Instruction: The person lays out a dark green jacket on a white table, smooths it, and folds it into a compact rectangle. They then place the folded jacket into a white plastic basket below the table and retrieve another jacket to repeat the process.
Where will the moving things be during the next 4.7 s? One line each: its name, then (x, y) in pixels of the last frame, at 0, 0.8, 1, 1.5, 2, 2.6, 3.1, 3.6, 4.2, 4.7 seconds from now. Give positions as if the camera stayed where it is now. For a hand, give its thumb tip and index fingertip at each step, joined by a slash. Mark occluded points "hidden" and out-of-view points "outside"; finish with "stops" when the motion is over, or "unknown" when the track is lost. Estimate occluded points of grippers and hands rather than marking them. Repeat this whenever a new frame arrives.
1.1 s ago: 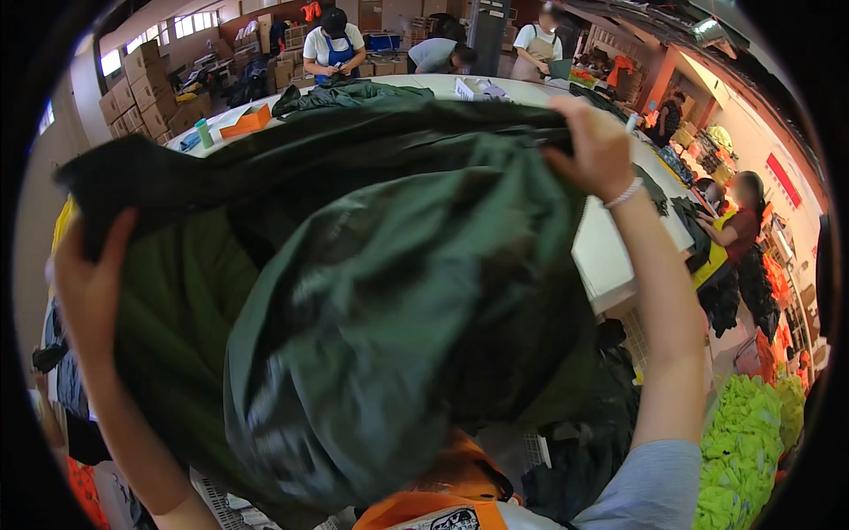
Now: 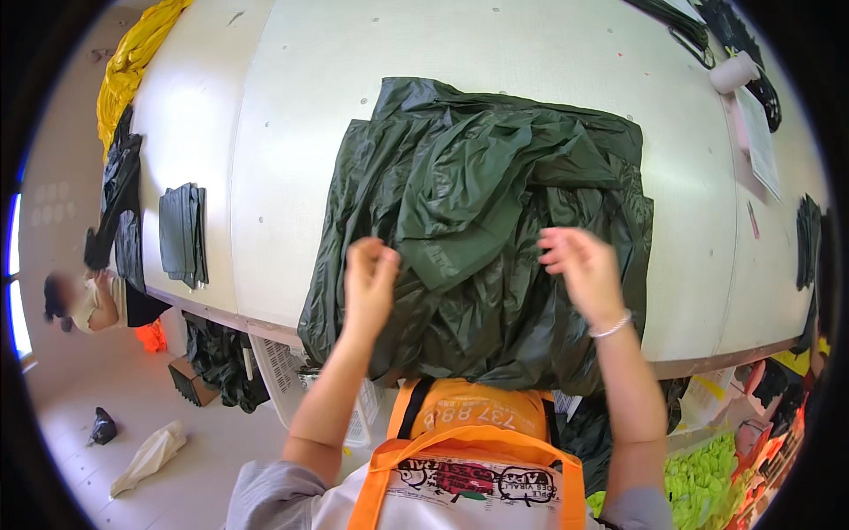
dark green hooded jacket: (478, 232) (473, 264) (471, 258) (476, 255) (489, 237) (502, 240) (502, 239) (493, 237) (478, 243) (487, 233)
left hand: (388, 248)/(373, 233) (494, 246)/(540, 243) (511, 256)/(518, 243) (481, 284)/(485, 277) (493, 266)/(510, 255) (420, 199)/(424, 184) (515, 282)/(515, 264) (510, 271)/(512, 254) (512, 323)/(519, 313) (442, 175)/(439, 159)
right hand: (568, 227)/(560, 219) (577, 247)/(580, 207) (621, 224)/(598, 202) (541, 271)/(541, 263) (518, 244)/(511, 243) (628, 247)/(634, 228) (628, 212)/(633, 218) (627, 192)/(632, 205) (648, 197)/(655, 195) (507, 288)/(507, 247)

